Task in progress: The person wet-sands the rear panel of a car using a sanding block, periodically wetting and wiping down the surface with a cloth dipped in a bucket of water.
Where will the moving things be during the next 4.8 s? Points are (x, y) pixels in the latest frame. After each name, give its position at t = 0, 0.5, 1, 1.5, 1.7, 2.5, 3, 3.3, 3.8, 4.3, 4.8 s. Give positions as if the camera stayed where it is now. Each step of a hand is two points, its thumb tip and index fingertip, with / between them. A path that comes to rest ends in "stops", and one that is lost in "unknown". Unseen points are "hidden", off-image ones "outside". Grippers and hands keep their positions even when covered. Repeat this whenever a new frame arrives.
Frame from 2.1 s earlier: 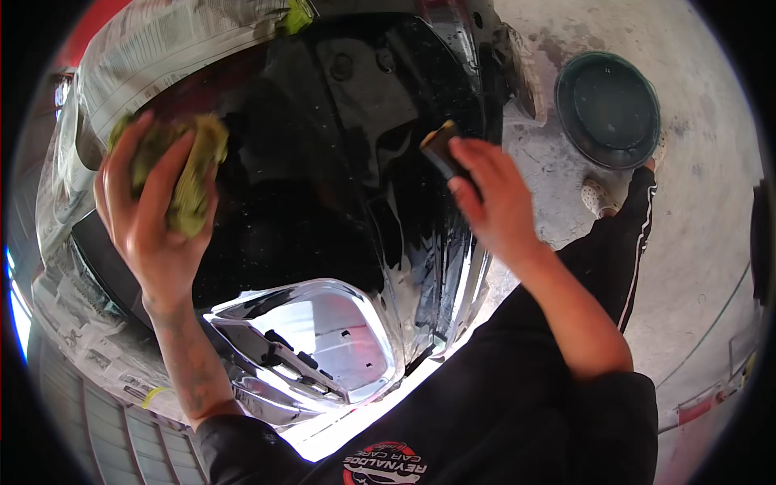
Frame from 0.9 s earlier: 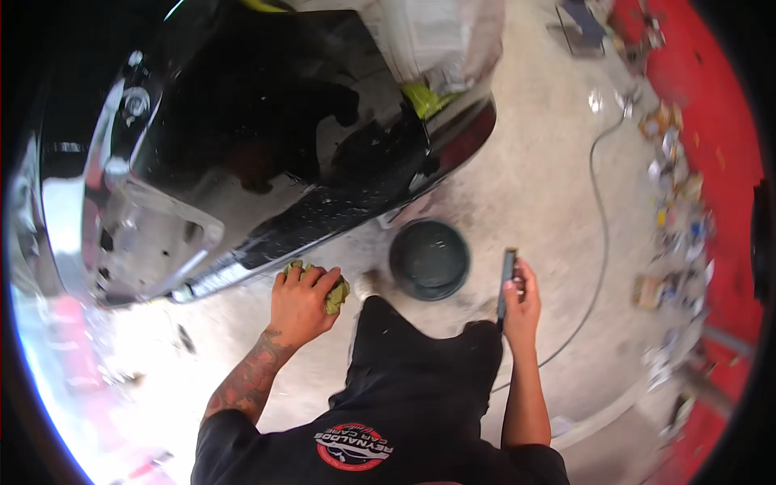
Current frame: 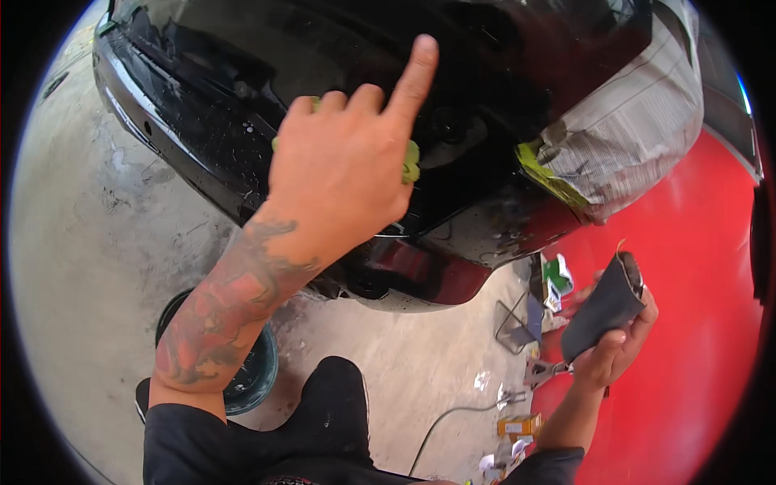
green microfiber cloth: (394, 160) (362, 241) (201, 242) (181, 246) (187, 243) (166, 239) (168, 237) (174, 242) (177, 240) (181, 241) (185, 244)
sanding block wrapped in dark sandpaper: (604, 306) (552, 130) (512, 63) (534, 99) (508, 69) (537, 100) (541, 95) (536, 92) (538, 110) (529, 97) (517, 75)
left hand: (378, 158)/(424, 32) (369, 236)/(423, 154) (196, 238)/(169, 157) (180, 245)/(150, 165) (180, 241)/(154, 161) (160, 235)/(127, 164) (162, 230)/(135, 160) (170, 237)/(141, 163) (169, 236)/(144, 162) (172, 237)/(150, 160) (181, 246)/(159, 163)
right hand: (617, 340)/(634, 271) (564, 152)/(544, 114) (540, 91)/(494, 58) (552, 113)/(514, 82) (539, 93)/(490, 60) (561, 121)/(519, 89) (566, 114)/(523, 86) (556, 110)/(519, 83) (556, 129)/(520, 99) (556, 116)/(512, 89) (548, 98)/(505, 65)

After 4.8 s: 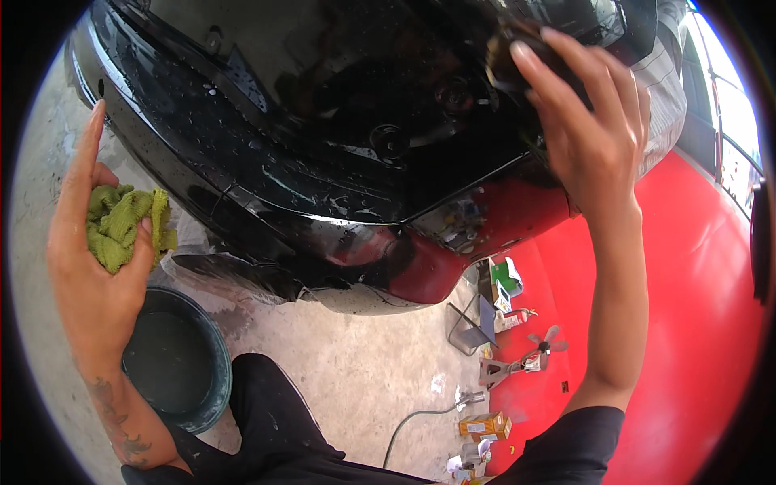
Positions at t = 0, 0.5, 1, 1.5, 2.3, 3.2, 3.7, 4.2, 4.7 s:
sanding block wrapped in dark sandpaper: (529, 58) (513, 31) (507, 24) outside (551, 105) (546, 79) (539, 69) (497, 19) outside
left hand: (120, 230)/(107, 116) (122, 230)/(108, 115) (123, 229)/(110, 109) (123, 232)/(110, 103) (127, 229)/(111, 106) (111, 223)/(95, 106) (113, 224)/(101, 104) (126, 227)/(117, 106) (122, 222)/(108, 111)
right hand: (553, 87)/(524, 44) (536, 64)/(501, 14) (534, 59)/(498, 15) (483, 9)/outside (562, 121)/(536, 87) (560, 100)/(538, 69) (552, 91)/(526, 57) (523, 53)/(487, 6) (494, 25)/outside

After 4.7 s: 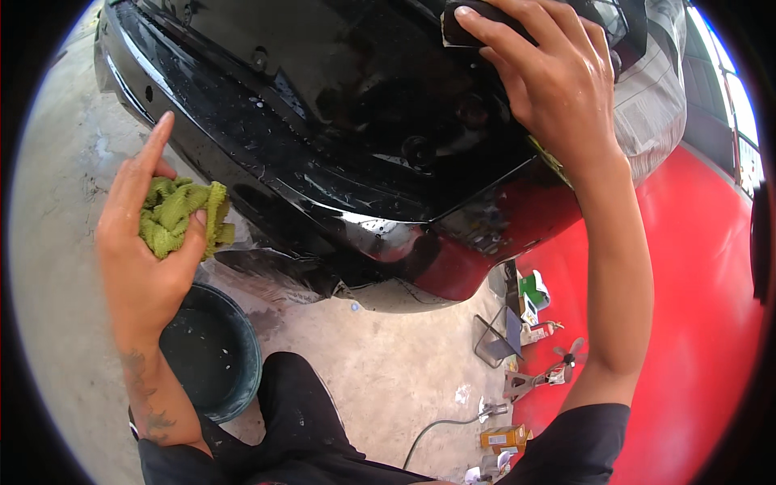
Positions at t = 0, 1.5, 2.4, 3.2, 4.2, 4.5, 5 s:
green microfiber cloth: (182, 216) (342, 95) (348, 73) (343, 131) (350, 136) (375, 232) (156, 232)
sanding block wrapped in dark sandpaper: (480, 24) (442, 379) hidden (451, 374) (583, 128) (548, 101) (547, 96)
left hand: (176, 212)/(170, 114) (422, 124)/(527, 77) (339, 66)/outside (429, 157)/(502, 79) (450, 159)/(495, 76) (339, 219)/(429, 104) (156, 227)/(134, 129)
right hand: (497, 47)/(473, 14) (440, 388)/(445, 370) unknown

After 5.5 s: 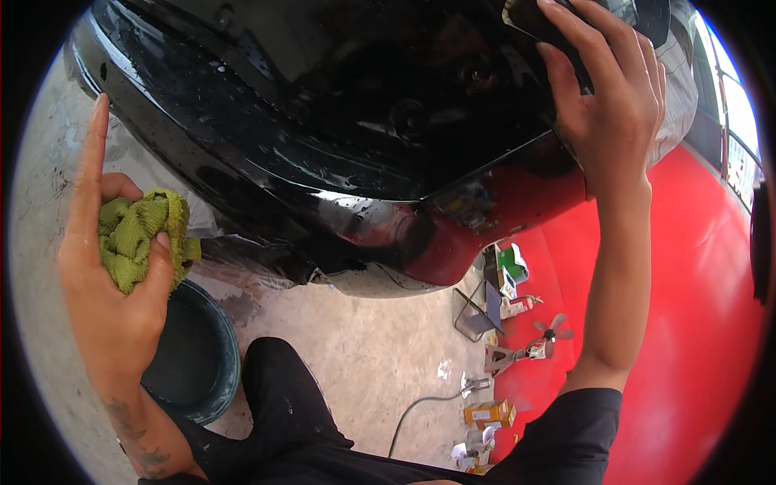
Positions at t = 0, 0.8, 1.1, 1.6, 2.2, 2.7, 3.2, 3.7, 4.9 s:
green microfiber cloth: (143, 239) (135, 244) (149, 246) (132, 251) (136, 247) (115, 255) (133, 250) (132, 250) (120, 244)
sanding block wrapped in dark sandpaper: (541, 19) (557, 56) (544, 27) (549, 55) (542, 19) (538, 35) (547, 35) (547, 27) (551, 35)
left hand: (132, 245)/(105, 111) (131, 246)/(105, 115) (134, 247)/(111, 109) (130, 255)/(100, 111) (127, 251)/(106, 115) (120, 252)/(86, 108) (121, 252)/(92, 104) (126, 248)/(99, 104) (111, 243)/(87, 106)
right hand: (554, 45)/(542, 2) (581, 79)/(553, 39) (568, 53)/(545, 18) (560, 72)/(542, 30) (557, 46)/(547, 5) (544, 50)/(538, 12) (569, 62)/(540, 22) (577, 64)/(548, 22) (574, 70)/(548, 32)

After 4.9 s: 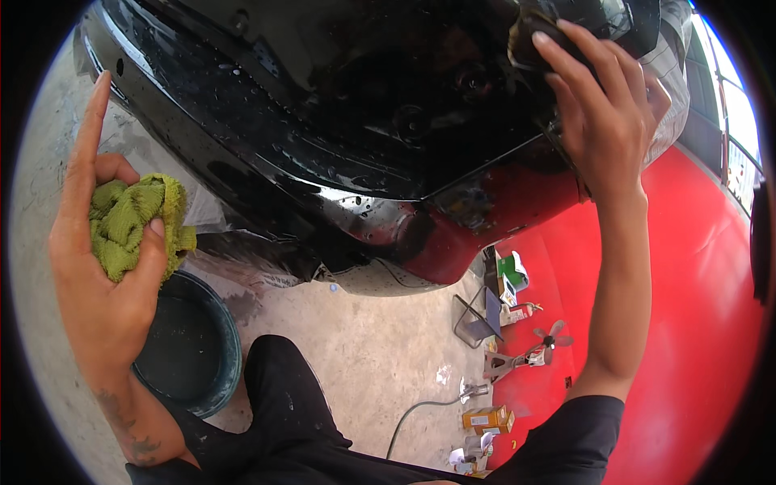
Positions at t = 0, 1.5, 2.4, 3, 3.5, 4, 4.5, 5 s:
green microfiber cloth: (137, 226) (136, 225) (85, 225) (99, 226) (107, 226) (108, 227) (122, 233) (118, 229)
sanding block wrapped in dark sandpaper: (543, 44) (530, 28) outside (554, 65) (548, 84) (547, 80) (530, 27) (539, 56)
right hand: (565, 76)/(540, 41) (543, 52)/(524, 12) (508, 6)/outside (569, 88)/(547, 55) (565, 98)/(541, 71) (559, 100)/(540, 72) (546, 63)/(527, 30) (555, 80)/(535, 49)

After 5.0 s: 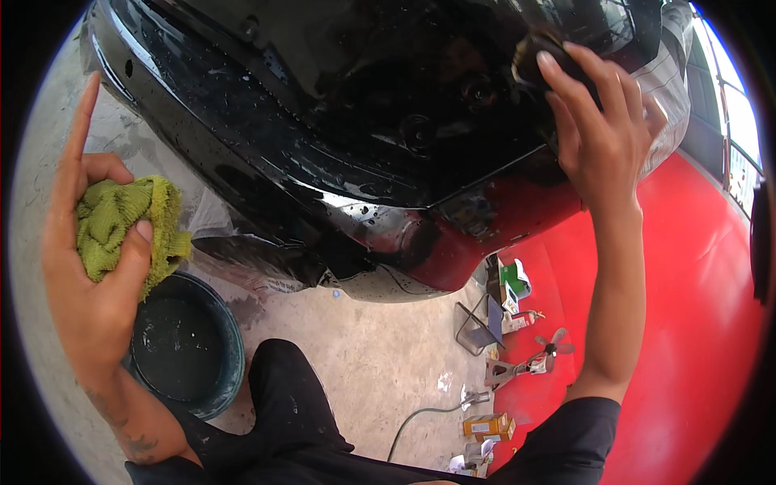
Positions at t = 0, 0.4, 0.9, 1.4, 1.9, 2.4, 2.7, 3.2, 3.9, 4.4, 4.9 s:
green microfiber cloth: (129, 228) (137, 231) (159, 246) (171, 259) (177, 344) hidden (46, 354) hidden hidden hidden hidden
sanding block wrapped in dark sandpaper: (548, 68) (552, 68) outside (548, 76) (149, 203) hidden hidden hidden hidden hidden hidden
left hand: (124, 223)/(102, 87) (133, 232)/(144, 168) (160, 247)/(160, 199) (179, 254)/(186, 181) (190, 287)/(175, 203) unknown
right hand: (563, 92)/(545, 61) (564, 94)/(548, 64) outside (570, 108)/(546, 74) (199, 263)/(187, 171) (177, 370)/(164, 352) (175, 365)/(163, 347) (110, 334)/(97, 313) unknown

